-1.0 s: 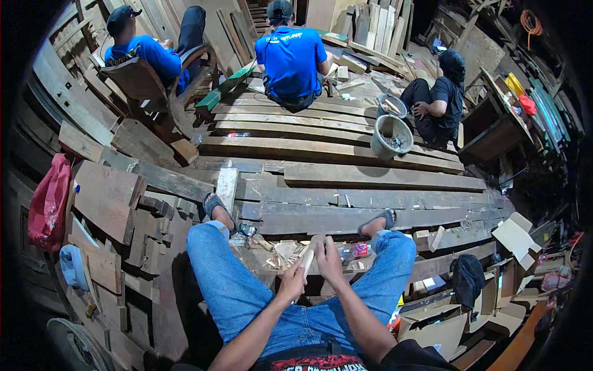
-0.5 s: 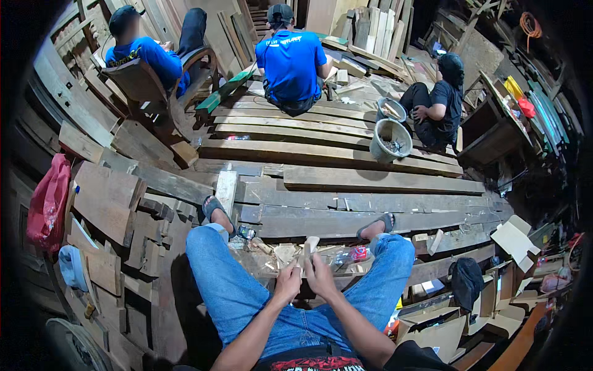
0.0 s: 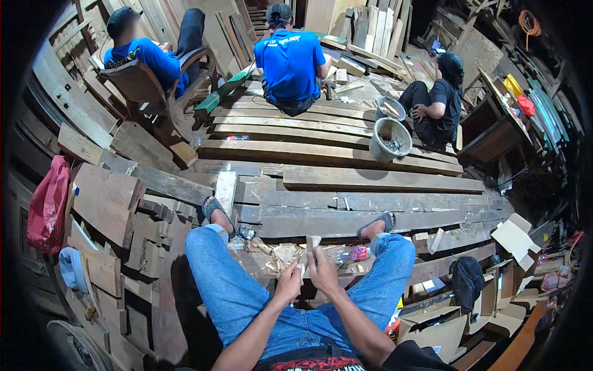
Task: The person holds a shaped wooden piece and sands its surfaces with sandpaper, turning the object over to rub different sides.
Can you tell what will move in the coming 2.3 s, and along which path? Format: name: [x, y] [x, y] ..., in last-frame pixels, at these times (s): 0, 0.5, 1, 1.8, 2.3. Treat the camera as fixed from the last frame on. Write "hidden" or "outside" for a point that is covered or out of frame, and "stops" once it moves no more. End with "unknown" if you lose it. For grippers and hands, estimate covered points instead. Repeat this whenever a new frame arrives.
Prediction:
folded gray sandpaper: [310, 248] [307, 253] [317, 244] [310, 242] [299, 253]

